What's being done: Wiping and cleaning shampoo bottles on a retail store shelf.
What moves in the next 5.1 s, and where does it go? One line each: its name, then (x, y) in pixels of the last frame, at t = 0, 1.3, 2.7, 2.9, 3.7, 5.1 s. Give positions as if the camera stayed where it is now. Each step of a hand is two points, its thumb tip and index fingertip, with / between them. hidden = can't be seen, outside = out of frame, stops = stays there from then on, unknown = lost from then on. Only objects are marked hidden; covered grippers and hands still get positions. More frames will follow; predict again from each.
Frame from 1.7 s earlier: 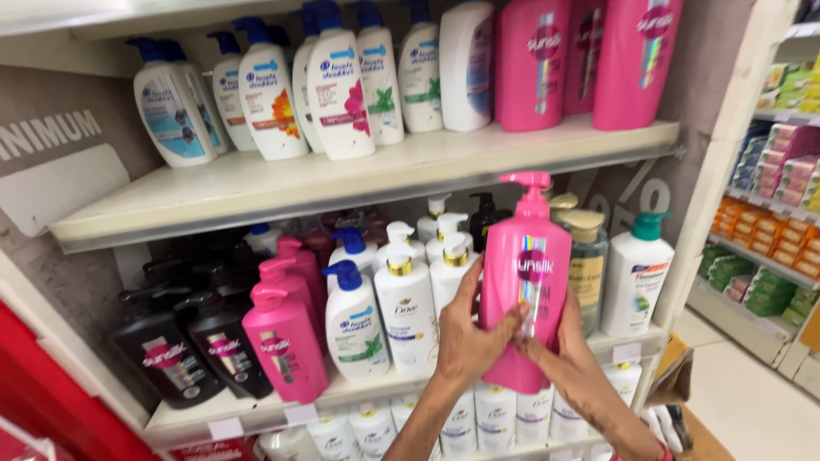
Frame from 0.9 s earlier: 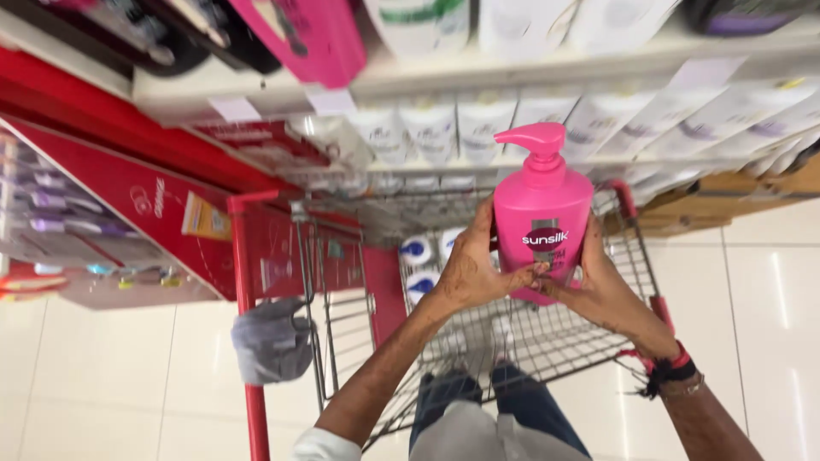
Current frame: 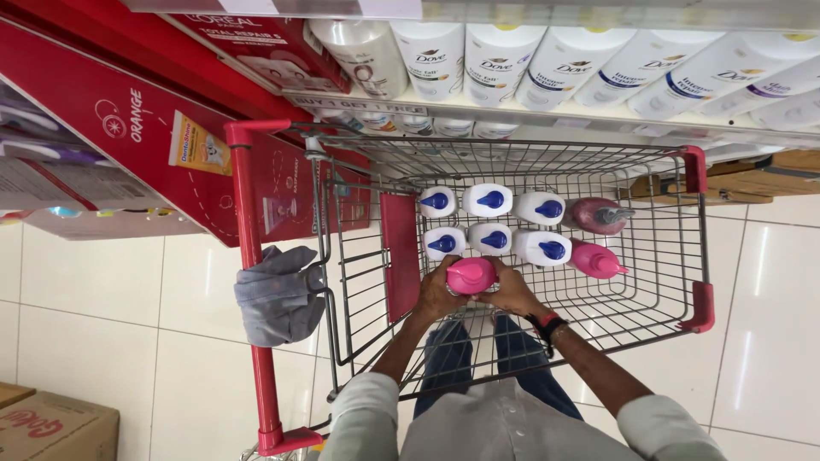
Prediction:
pink Sunsilk pump bottle: (470, 277) (458, 289) hidden hidden hidden hidden
left hand: (477, 297)/(463, 259) (442, 306)/(446, 285) unknown

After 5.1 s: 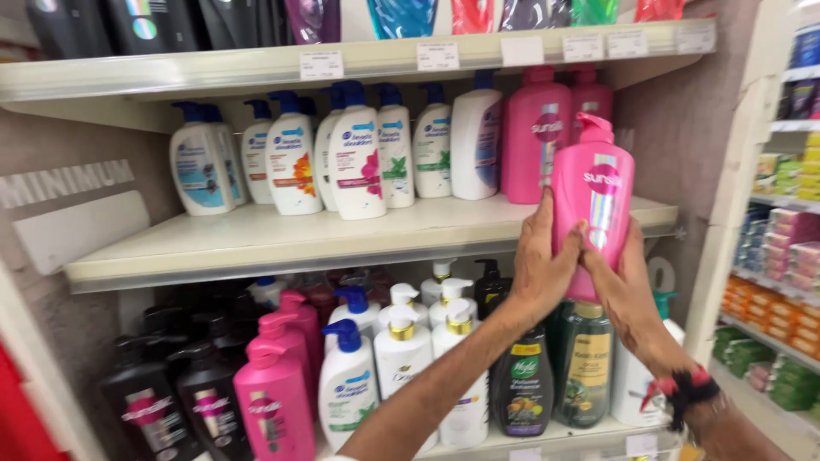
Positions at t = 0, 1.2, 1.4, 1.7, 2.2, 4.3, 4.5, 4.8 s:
pink Sunsilk pump bottle: (591, 215) outside outside outside outside hidden hidden hidden
left hand: (583, 230)/(543, 190) outside outside outside outside unknown
right hand: (587, 250)/(606, 212) outside outside outside outside unknown

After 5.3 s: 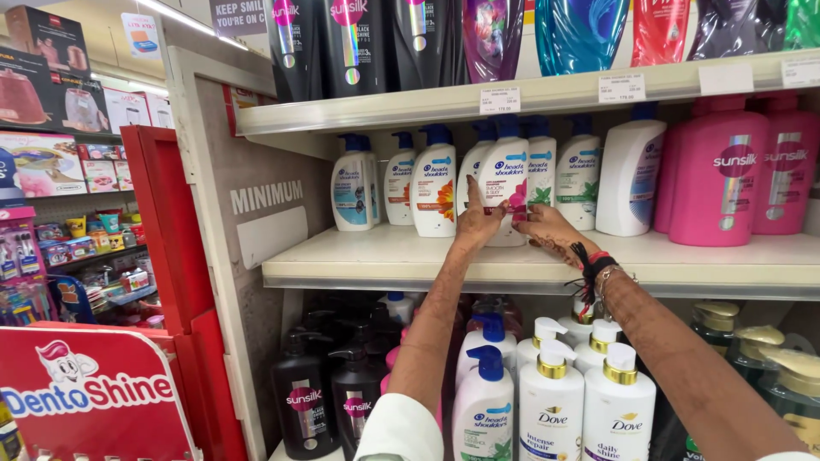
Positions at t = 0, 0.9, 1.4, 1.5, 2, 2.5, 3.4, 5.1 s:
white Head & Shoulders bottle with pink flower: (505, 186) (527, 190) (548, 226) (556, 263) outside outside outside outside
left hand: (506, 205)/(465, 176) (523, 191)/(502, 198) (544, 238)/(510, 229) (553, 278)/(513, 257) outside outside outside outside
right hand: (515, 225)/(521, 211) (533, 193)/(550, 180) (558, 231)/(579, 221) (568, 274)/(586, 252) outside outside outside outside

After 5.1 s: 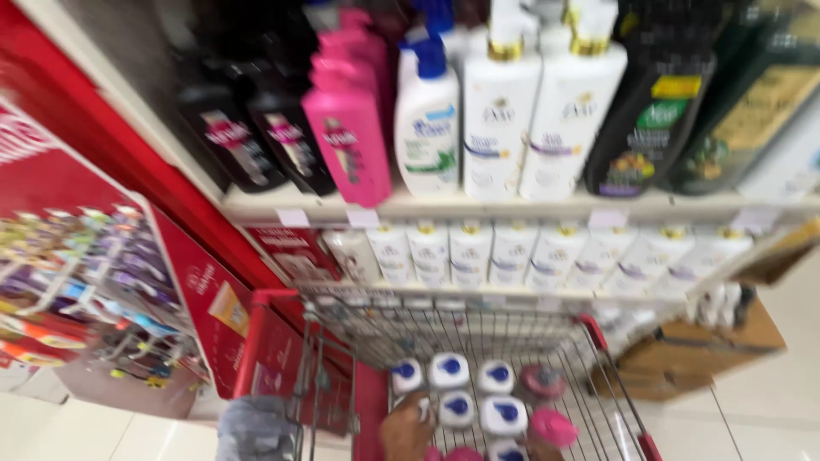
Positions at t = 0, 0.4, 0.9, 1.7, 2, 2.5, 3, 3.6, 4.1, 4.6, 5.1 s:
grey cleaning cloth: (254, 430) hidden hidden outside outside outside outside outside outside outside outside
left hand: (429, 409)/(423, 390) (313, 322)/(304, 310) unknown

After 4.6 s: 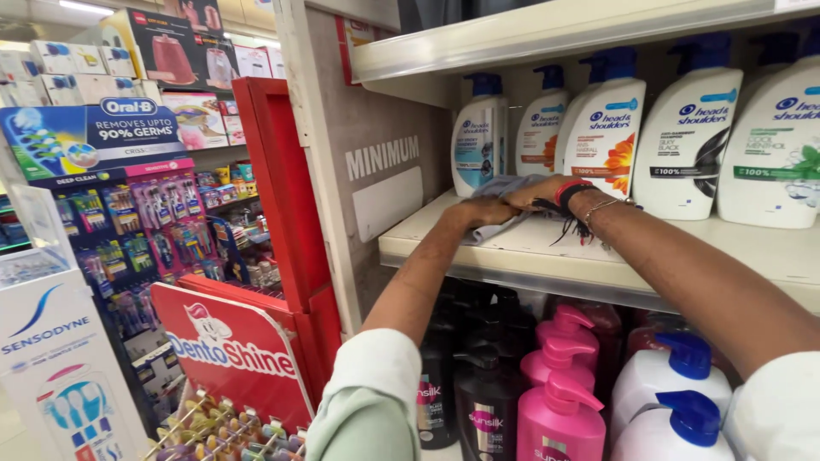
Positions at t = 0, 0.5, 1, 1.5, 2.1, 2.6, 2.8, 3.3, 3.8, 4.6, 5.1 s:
grey cleaning cloth: (502, 202) (510, 198) (526, 242) (619, 245) (727, 257) (787, 247) (786, 238) outside outside outside outside
left hand: (521, 210)/(514, 201) (530, 217)/(512, 200) (558, 246)/(544, 226) (669, 246)/(647, 227) (804, 260)/(763, 232) outside outside outside outside outside outside
right hand: (520, 206)/(529, 209) (516, 207)/(510, 211) (543, 233)/(550, 245) (637, 236)/(624, 239) (762, 246)/(726, 242) (819, 265)/(793, 262) (807, 248)/(789, 257) outside outside outside outside

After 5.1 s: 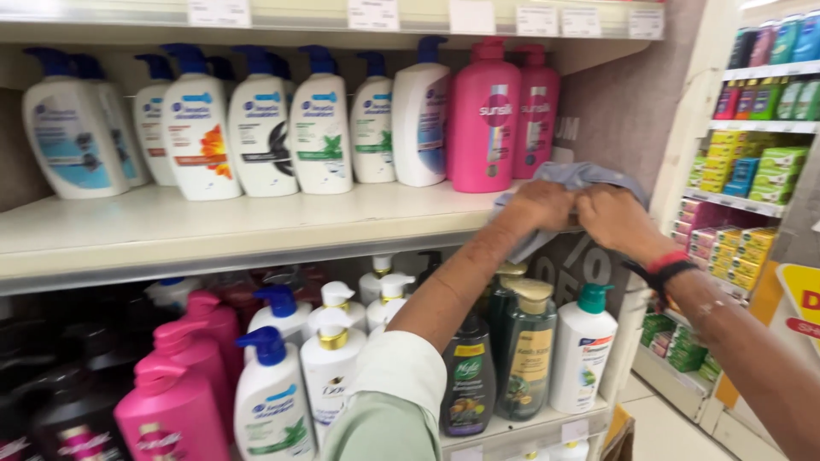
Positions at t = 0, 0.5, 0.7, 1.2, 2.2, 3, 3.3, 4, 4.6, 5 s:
grey cleaning cloth: (577, 192) (539, 211) (488, 216) (281, 234) outside outside outside (29, 327) (174, 258) (108, 251)
left hand: (579, 228)/(577, 200) (513, 265)/(543, 222) (457, 271)/(484, 229) (237, 295)/(267, 245) outside outside outside (14, 318)/outside (155, 220)/(174, 215) (78, 218)/(86, 197)
right hand: (583, 210)/(589, 206) (557, 230)/(568, 200) (498, 236)/(502, 206) (276, 265)/(285, 230) outside outside outside (92, 406)/(106, 322) (146, 247)/(180, 200) (101, 230)/(123, 202)

